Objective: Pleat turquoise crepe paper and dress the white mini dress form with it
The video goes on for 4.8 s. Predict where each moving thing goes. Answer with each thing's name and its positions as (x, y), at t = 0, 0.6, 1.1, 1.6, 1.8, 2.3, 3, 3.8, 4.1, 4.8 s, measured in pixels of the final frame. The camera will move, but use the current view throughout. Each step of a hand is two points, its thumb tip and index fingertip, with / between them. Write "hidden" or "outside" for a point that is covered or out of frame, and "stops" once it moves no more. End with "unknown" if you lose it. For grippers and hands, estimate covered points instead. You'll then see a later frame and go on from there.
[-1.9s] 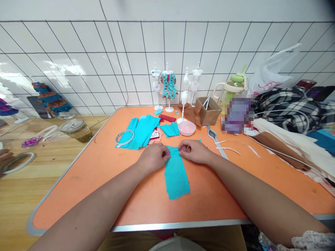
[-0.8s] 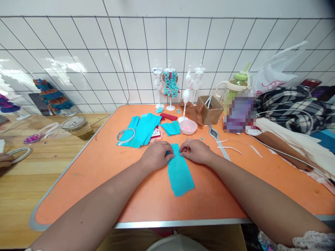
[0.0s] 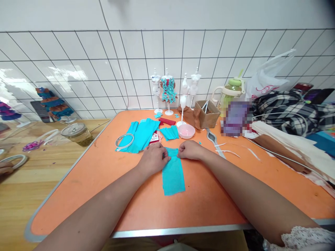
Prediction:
long white tape strip: (228, 151) (228, 151) (225, 151) (222, 150) (222, 152) (185, 152) (203, 149) (217, 147) (216, 148) (227, 149)
left hand: (170, 157)/(166, 158) (169, 157)/(164, 151) (166, 151)/(163, 147) (165, 145)/(165, 143) (166, 146)/(167, 144) (176, 154)/(178, 149) (177, 158)/(180, 162) (172, 152)/(173, 144) (171, 149)/(174, 145) (174, 150)/(176, 150)
right hand: (180, 156)/(181, 156) (179, 154)/(183, 152) (197, 144)/(201, 147) (223, 155)/(224, 151) (217, 152)/(224, 153) (186, 152)/(186, 153) (181, 157)/(176, 161) (218, 148)/(213, 144) (216, 150)/(216, 146) (180, 152)/(177, 148)

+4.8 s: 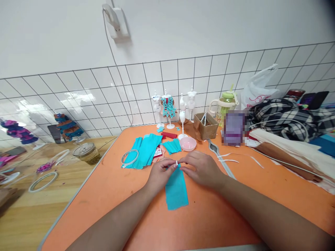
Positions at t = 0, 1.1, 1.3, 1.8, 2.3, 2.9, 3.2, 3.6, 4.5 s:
left hand: (178, 164)/(179, 164) (179, 167)/(181, 167) (178, 166)/(180, 167) (173, 164)/(179, 164) (179, 167)/(182, 164) (174, 165)/(179, 165) (175, 164)/(179, 164) (178, 167)/(183, 167) (175, 168)/(178, 171)
right hand: (183, 166)/(181, 162) (181, 165)/(181, 167) (181, 165)/(178, 167) (181, 167)/(174, 164) (182, 165)/(180, 165) (179, 166)/(174, 166) (179, 166)/(175, 164) (180, 167)/(179, 168) (179, 167)/(178, 169)

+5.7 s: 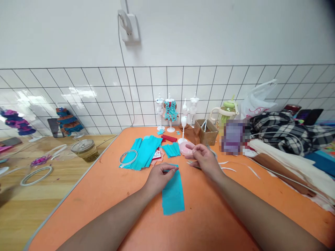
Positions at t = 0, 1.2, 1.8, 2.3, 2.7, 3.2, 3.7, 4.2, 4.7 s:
right hand: (192, 149)/(194, 152) (179, 167)/(176, 164) (181, 167)/(178, 167) (185, 165)/(180, 163) (183, 169)/(179, 169) (182, 172)/(179, 171) (180, 173)/(179, 174) (182, 172)/(179, 168) (181, 172)/(181, 174)

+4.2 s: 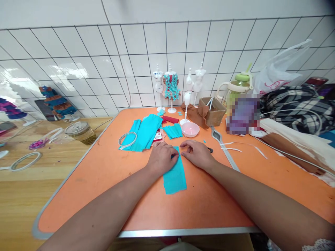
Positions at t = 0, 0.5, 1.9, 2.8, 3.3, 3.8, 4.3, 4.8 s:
left hand: (178, 155)/(178, 156) (179, 156)/(177, 155) (176, 155)/(176, 157) (176, 155)/(176, 156) (175, 155)/(175, 157) (175, 155)/(174, 155) (175, 155)/(173, 154) (174, 154)/(172, 151)
right hand: (183, 153)/(180, 149) (183, 154)/(182, 155) (181, 155)/(180, 155) (182, 154)/(180, 154) (182, 154)/(182, 155) (182, 154)/(182, 154) (189, 152)/(182, 157) (184, 153)/(180, 149)

